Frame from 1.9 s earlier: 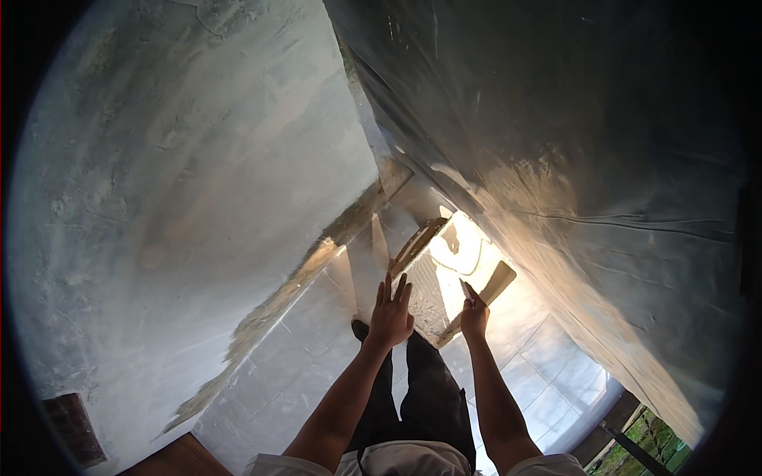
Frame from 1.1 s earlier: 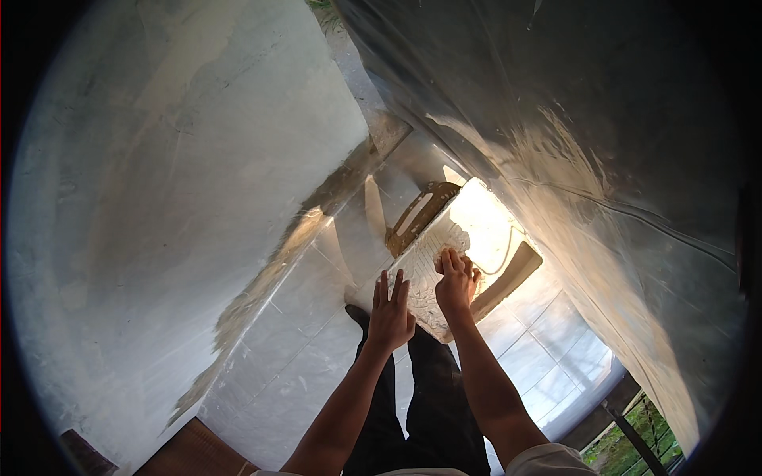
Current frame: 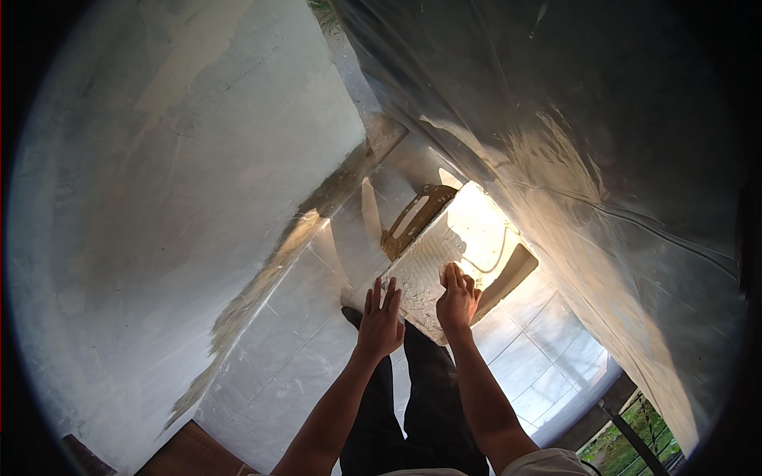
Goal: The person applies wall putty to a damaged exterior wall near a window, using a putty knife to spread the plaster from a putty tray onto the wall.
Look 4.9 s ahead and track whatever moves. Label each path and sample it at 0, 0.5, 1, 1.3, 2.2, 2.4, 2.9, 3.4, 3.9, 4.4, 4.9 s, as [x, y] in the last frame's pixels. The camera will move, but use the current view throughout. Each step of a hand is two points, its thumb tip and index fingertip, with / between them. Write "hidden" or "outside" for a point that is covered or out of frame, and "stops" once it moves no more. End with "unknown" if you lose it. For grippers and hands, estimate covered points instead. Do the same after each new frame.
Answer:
red putty-covered plastic scraper: [449, 275] [439, 278] [433, 282] [443, 285] [421, 304] [441, 296] [448, 259] [409, 232] hidden hidden hidden
left hand: [397, 321]/[398, 290] [391, 324]/[390, 294] [386, 326]/[382, 295] [385, 327]/[381, 296] [373, 334]/[366, 303] [369, 335]/[359, 301] [353, 340]/[332, 301] [280, 327]/[249, 285] unknown
right hand: [450, 292]/[451, 267] [439, 293]/[439, 267] [435, 295]/[434, 272] [445, 298]/[446, 276] [425, 309]/[422, 299] [444, 297]/[439, 287] [456, 262]/[448, 247] [418, 234]/[414, 216] unknown

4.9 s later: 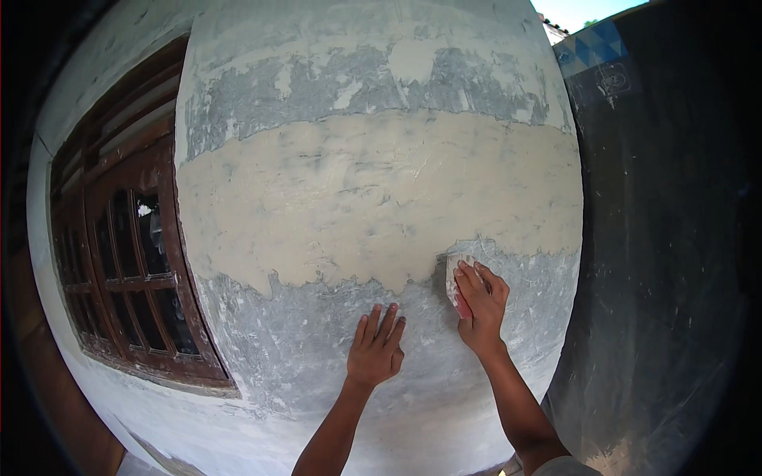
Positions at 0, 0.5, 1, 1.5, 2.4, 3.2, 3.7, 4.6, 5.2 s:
red putty-covered plastic scraper: [461, 284] [454, 283] [449, 279] [449, 293] [457, 293] [459, 284] [459, 266] [440, 286] [438, 300]
right hand: [465, 296]/[460, 270] [453, 298]/[444, 279] [450, 295]/[439, 278] [446, 306]/[437, 290] [453, 306]/[444, 286] [458, 295]/[452, 274] [460, 288]/[452, 263] [442, 306]/[434, 278] [441, 315]/[431, 290]

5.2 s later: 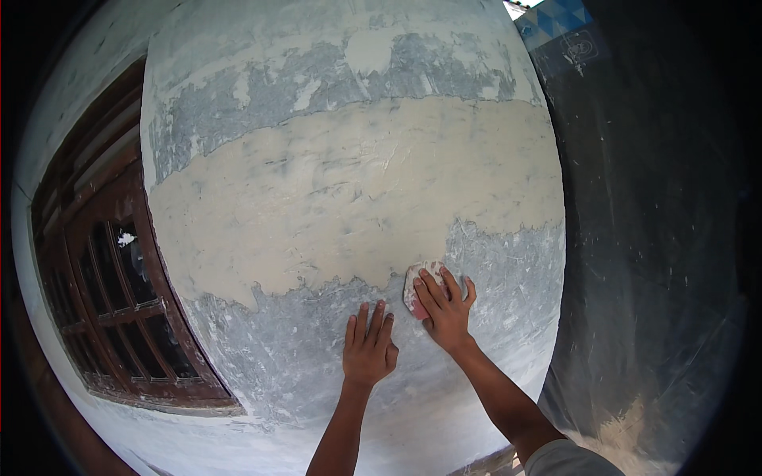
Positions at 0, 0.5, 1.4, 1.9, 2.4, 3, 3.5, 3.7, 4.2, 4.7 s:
red putty-covered plastic scraper: [425, 289] [420, 309] [416, 307] [409, 303] [440, 353] [539, 465] outside outside outside outside
left hand: [387, 339]/[388, 317] [388, 340]/[388, 318] [386, 339]/[384, 318] [383, 338]/[374, 315] [382, 338]/[372, 315] [512, 467]/[521, 443] outside outside outside outside
right hand: [430, 303]/[417, 280] [426, 318]/[413, 299] [420, 320]/[405, 300] [412, 321]/[398, 299] [447, 369]/[433, 350] [543, 467]/[543, 457] outside outside outside outside

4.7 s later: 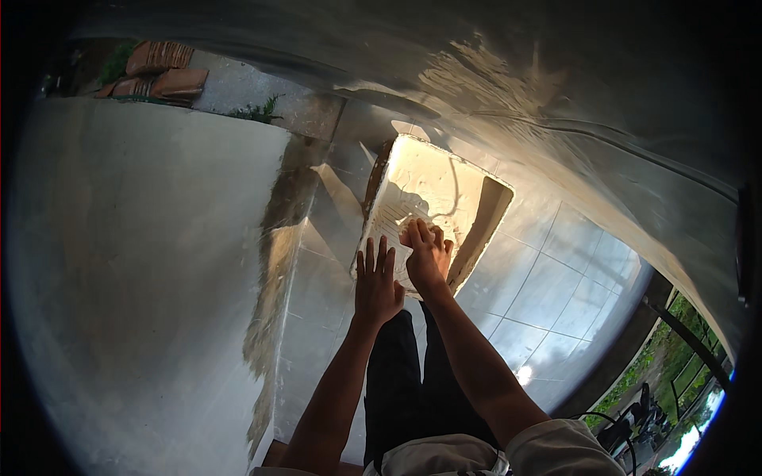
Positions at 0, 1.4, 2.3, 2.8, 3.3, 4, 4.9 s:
red putty-covered plastic scraper: [412, 233] [407, 228] [315, 256] hidden hidden hidden hidden
left hand: [396, 284]/[391, 249] [372, 296]/[363, 264] [271, 327]/[230, 299] unknown
right hand: [418, 249]/[414, 221] [410, 251]/[406, 222] [326, 264]/[308, 237] unknown

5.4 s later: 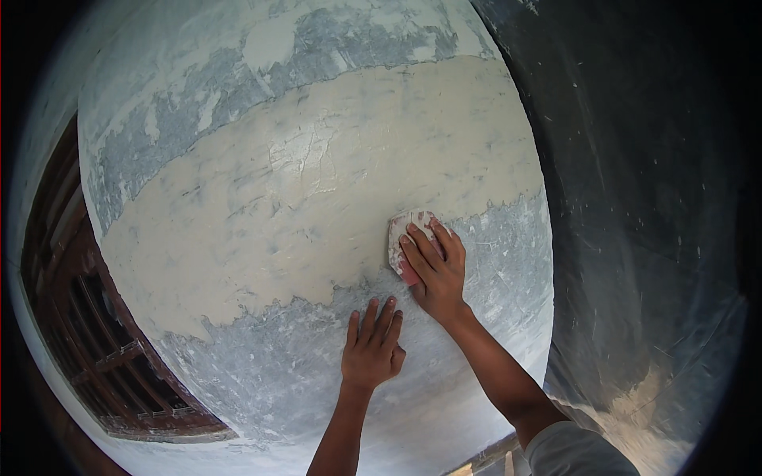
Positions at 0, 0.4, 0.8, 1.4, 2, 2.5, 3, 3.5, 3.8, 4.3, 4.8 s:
red putty-covered plastic scraper: [410, 245] [408, 251] [408, 256] [407, 283] [404, 251] [419, 250] [421, 272] [423, 256] [424, 268] [415, 252] [418, 253]
right hand: [416, 270]/[401, 246] [412, 275]/[401, 254] [408, 278]/[398, 258] [409, 295]/[396, 279] [414, 275]/[395, 256] [427, 271]/[412, 246] [424, 286]/[411, 264] [425, 276]/[413, 251] [425, 283]/[412, 261] [420, 273]/[408, 249] [424, 273]/[413, 250]

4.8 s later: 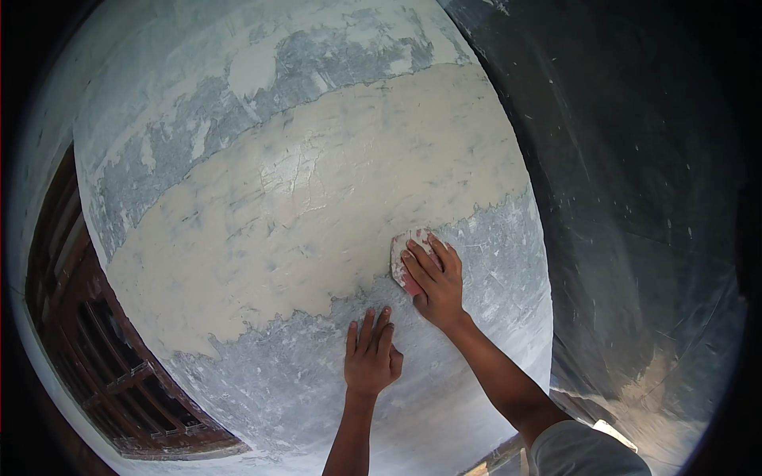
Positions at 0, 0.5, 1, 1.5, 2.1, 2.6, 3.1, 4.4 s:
red putty-covered plastic scraper: [412, 261] [425, 288] [416, 268] [402, 253] [530, 422] [582, 474] [579, 470] [566, 429]
left hand: [390, 346]/[389, 328] [388, 346]/[387, 328] [388, 346]/[386, 328] [387, 346]/[386, 328] [504, 448]/[508, 423] outside/[568, 467] outside/[563, 471] [525, 441]/[530, 416]
right hand: [419, 280]/[406, 258] [430, 301]/[416, 279] [420, 287]/[409, 269] [408, 276]/[398, 255] [529, 429]/[530, 419] outside/[583, 470] [576, 474]/[581, 466] [573, 429]/[565, 425]

